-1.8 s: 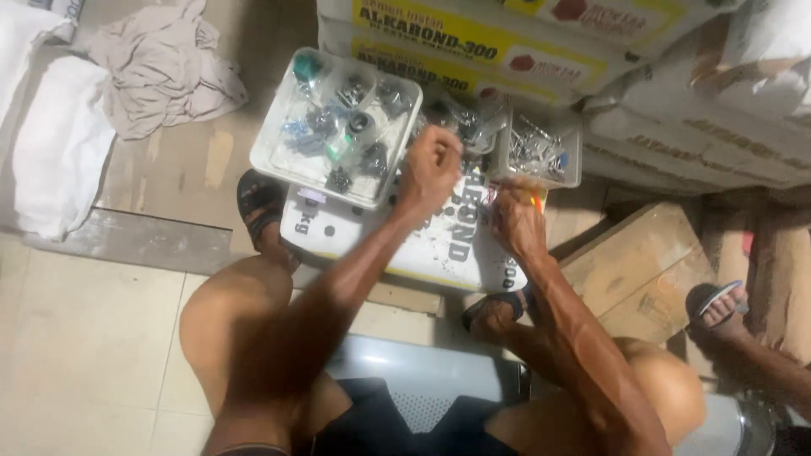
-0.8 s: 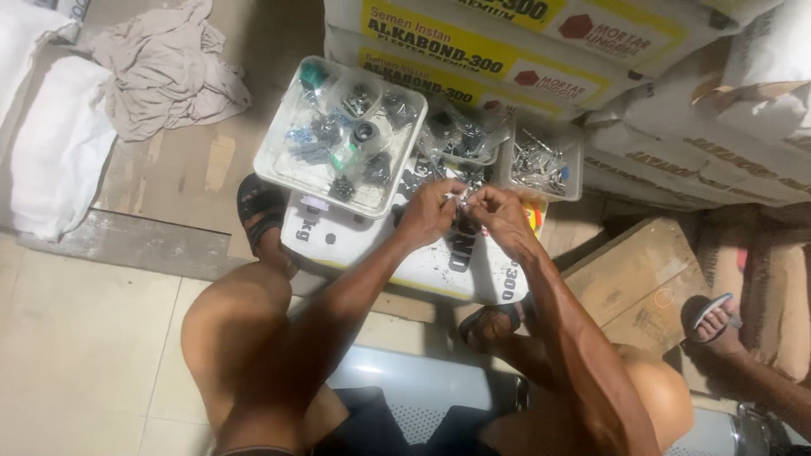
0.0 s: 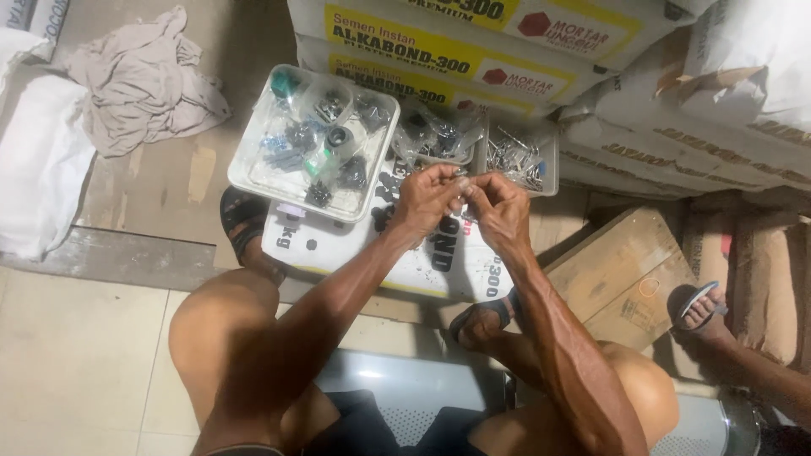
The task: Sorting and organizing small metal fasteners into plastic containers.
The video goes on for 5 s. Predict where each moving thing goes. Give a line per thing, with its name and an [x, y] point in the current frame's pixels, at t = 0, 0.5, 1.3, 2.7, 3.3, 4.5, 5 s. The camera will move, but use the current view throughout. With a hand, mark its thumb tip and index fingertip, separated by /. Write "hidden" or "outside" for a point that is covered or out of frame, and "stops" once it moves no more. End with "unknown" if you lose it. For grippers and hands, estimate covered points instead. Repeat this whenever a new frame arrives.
left hand: [465, 183]/[462, 173] [460, 189]/[454, 189] [412, 216]/[413, 211] [457, 198]/[458, 197] [459, 190]/[464, 191] [413, 212]/[418, 221] [402, 211]/[405, 219]
right hand: [469, 187]/[466, 186] [461, 190]/[461, 195] [472, 230]/[475, 211] [480, 178]/[477, 172] [473, 179]/[469, 171] [453, 210]/[456, 206] [421, 201]/[419, 188]

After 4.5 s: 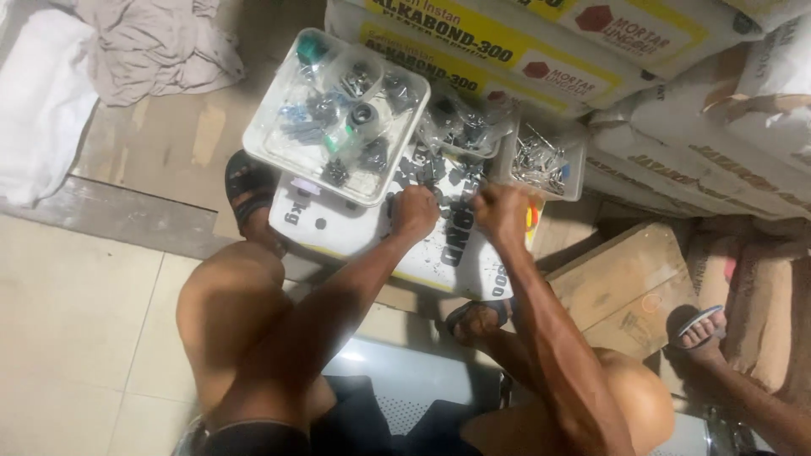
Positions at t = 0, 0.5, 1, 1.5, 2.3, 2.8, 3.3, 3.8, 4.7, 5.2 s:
small silver metal fastener: hidden hidden hidden hidden [495, 171] [497, 184] [498, 183] [490, 191] hidden hidden
left hand: [428, 198]/[431, 208] [417, 196]/[418, 204] [429, 202]/[430, 199] [438, 203]/[438, 199] [495, 168]/[496, 155] [500, 183]/[495, 171] [495, 192]/[488, 192] [468, 198]/[478, 199] [461, 171]/[450, 169] [471, 157]/[470, 162]
right hand: [470, 201]/[474, 197] [437, 188]/[436, 174] [451, 209]/[454, 176] [451, 189]/[443, 187] [491, 182]/[489, 181] [492, 194]/[493, 196] [506, 192]/[507, 178] [481, 197]/[489, 196] [472, 201]/[470, 200] [466, 179]/[466, 184]

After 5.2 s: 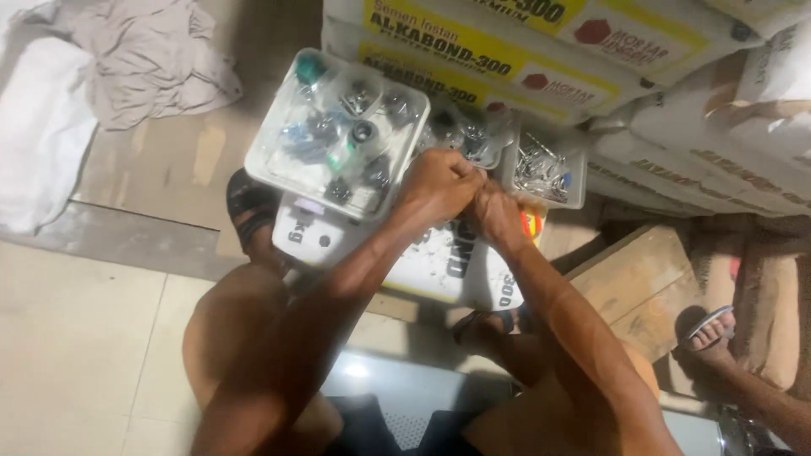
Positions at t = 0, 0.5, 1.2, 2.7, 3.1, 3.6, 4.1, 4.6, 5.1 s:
small silver metal fastener: hidden [477, 190] [497, 186] [487, 202] hidden hidden hidden hidden hidden
small silver metal fastener: hidden hidden hidden hidden hidden hidden hidden [470, 186] [493, 167]
left hand: [481, 178]/[480, 181] [468, 170]/[471, 173] [503, 178]/[495, 185] [478, 211]/[476, 209] [444, 213]/[441, 209] [455, 223]/[447, 222] [454, 227]/[445, 225] [459, 211]/[455, 202] [493, 152]/[491, 146]
right hand: [475, 195]/[475, 200] [471, 193]/[469, 189] [504, 189]/[493, 175] [498, 201]/[498, 201] [482, 236]/[482, 232] [452, 197]/[471, 193] [468, 204]/[467, 186] [473, 196]/[466, 188] [494, 180]/[495, 172]

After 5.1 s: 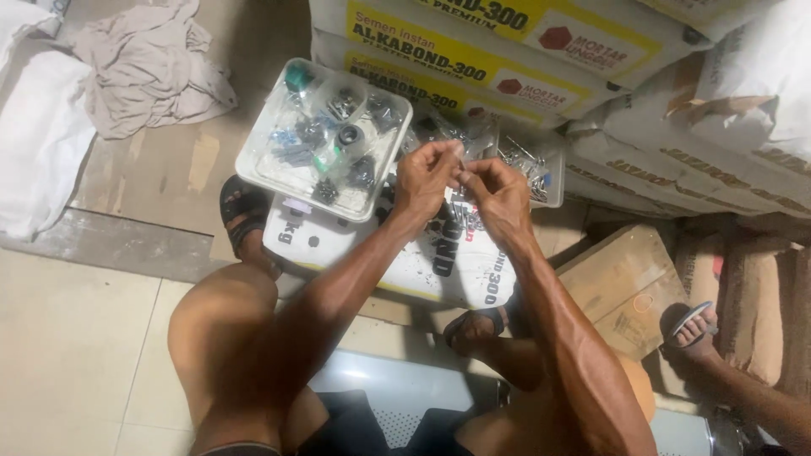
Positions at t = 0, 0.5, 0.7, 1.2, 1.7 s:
small silver metal fastener: [460, 165] [461, 186] [457, 192] [456, 204] hidden
left hand: [459, 149]/[459, 145] [460, 188]/[460, 189] [453, 182]/[454, 186] [431, 217]/[434, 221] [414, 203]/[417, 216]
right hand: [461, 176]/[462, 169] [461, 189]/[458, 196] [463, 194]/[456, 190] [456, 217]/[457, 213] [468, 228]/[453, 219]

